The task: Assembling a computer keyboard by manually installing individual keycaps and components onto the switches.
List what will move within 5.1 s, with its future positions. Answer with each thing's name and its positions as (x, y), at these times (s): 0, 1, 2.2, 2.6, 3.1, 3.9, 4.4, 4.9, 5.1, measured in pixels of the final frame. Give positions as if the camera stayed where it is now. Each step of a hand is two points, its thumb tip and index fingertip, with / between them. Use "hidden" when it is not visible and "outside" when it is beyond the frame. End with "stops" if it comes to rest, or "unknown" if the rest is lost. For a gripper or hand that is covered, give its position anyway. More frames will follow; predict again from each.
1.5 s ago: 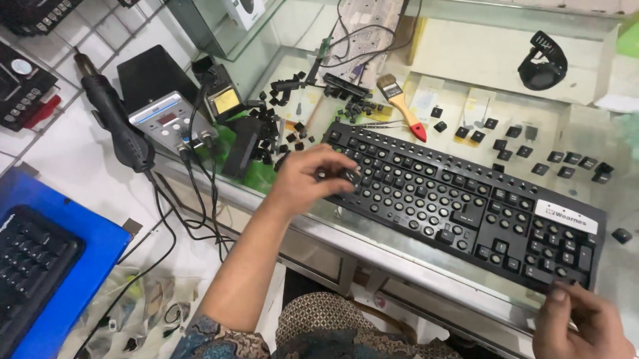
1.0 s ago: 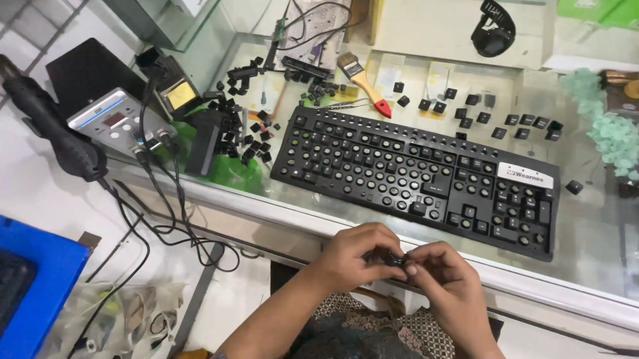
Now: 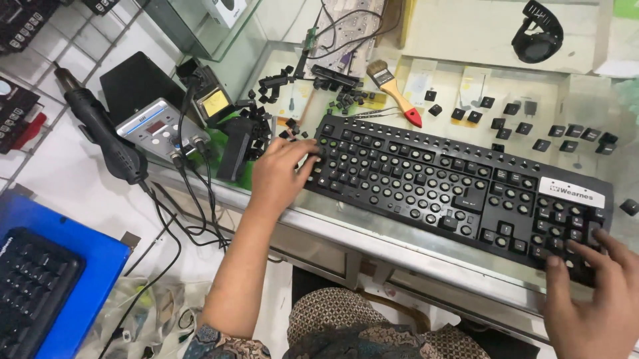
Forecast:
long black Shift keycap: hidden hidden (246, 89) (327, 188) (427, 252) (421, 247) (371, 211) (414, 202) (457, 210)
left hand: (316, 160)/(319, 152) (315, 157)/(322, 152) (236, 99)/(242, 81) (336, 195)/(341, 165) (420, 266)/(425, 232) (420, 261)/(417, 233) (369, 221)/(367, 206) (402, 207)/(408, 195) (442, 214)/(453, 206)
right hand: (554, 256)/(569, 243) (551, 257)/(571, 245) (563, 264)/(574, 251) (541, 272)/(548, 267) (434, 275)/(444, 258) (435, 266)/(464, 229) (535, 263)/(538, 256) (509, 257)/(514, 246) (499, 256)/(508, 239)

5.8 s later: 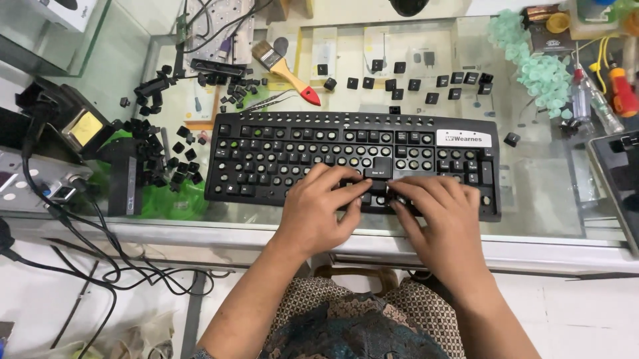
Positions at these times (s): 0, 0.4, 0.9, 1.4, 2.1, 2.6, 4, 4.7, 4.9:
left hand: (358, 200)/(368, 188) (350, 202)/(361, 189) (351, 197)/(364, 185) (354, 199)/(365, 186) (354, 198)/(363, 184) (352, 194)/(362, 180) (358, 185)/(365, 177) stops
right hand: (395, 205)/(393, 186) (385, 195)/(383, 183) (390, 189)/(383, 182) stops

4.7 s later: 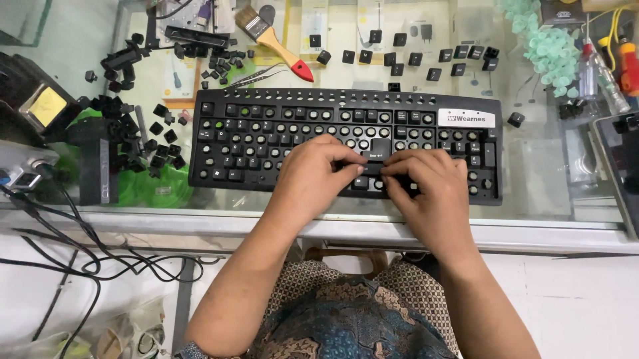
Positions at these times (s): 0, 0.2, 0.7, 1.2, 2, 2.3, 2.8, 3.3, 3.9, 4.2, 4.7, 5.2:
long black Shift keycap: (372, 169) (371, 167) (372, 168) (371, 167) (371, 168) (374, 168) (375, 169) (374, 170) (372, 170) (370, 173) (368, 178) (200, 167)
small black modifier keycap: (361, 182) (361, 182) (361, 182) (361, 182) (361, 183) (350, 143) (334, 84) (331, 76) stops
left hand: (357, 168)/(362, 162) (357, 166)/(362, 160) (357, 172)/(363, 164) (358, 170)/(364, 166) (356, 183)/(363, 174) (370, 189)/(362, 178) (344, 94)/(330, 82) (354, 164)/(362, 152) (355, 171)/(361, 167) (355, 175)/(361, 172) (360, 185)/(362, 175) (204, 174)/(203, 163)

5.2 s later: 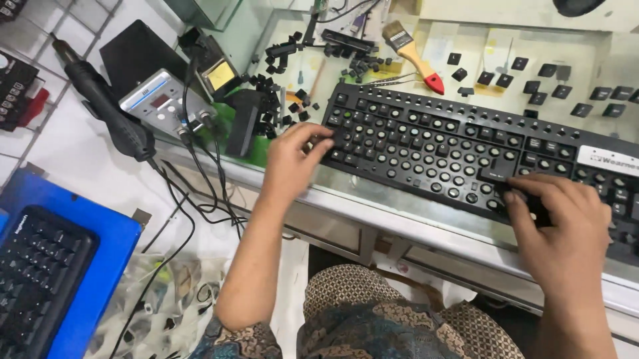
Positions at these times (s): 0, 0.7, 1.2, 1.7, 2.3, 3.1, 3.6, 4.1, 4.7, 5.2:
small square black keycap: hidden hidden hidden (274, 103) (320, 123) (425, 218) (537, 130) (526, 136) (524, 138) (522, 130)
left hand: (335, 146)/(336, 136) (325, 145)/(333, 136) (325, 145)/(330, 145) (279, 108)/(285, 95) (317, 128)/(323, 111) (426, 226)/(422, 213) (423, 203)/(426, 195) (424, 203)/(425, 197) (418, 205)/(423, 197) (293, 101)/(316, 90)
right hand: (509, 197)/(512, 184) (503, 196)/(505, 185) (504, 196)/(507, 187) (508, 196)/(509, 187) (512, 196)/(512, 187) (426, 233)/(423, 212) (535, 141)/(540, 130) (529, 139)/(533, 137) (551, 150)/(528, 149) (531, 132)/(527, 122)

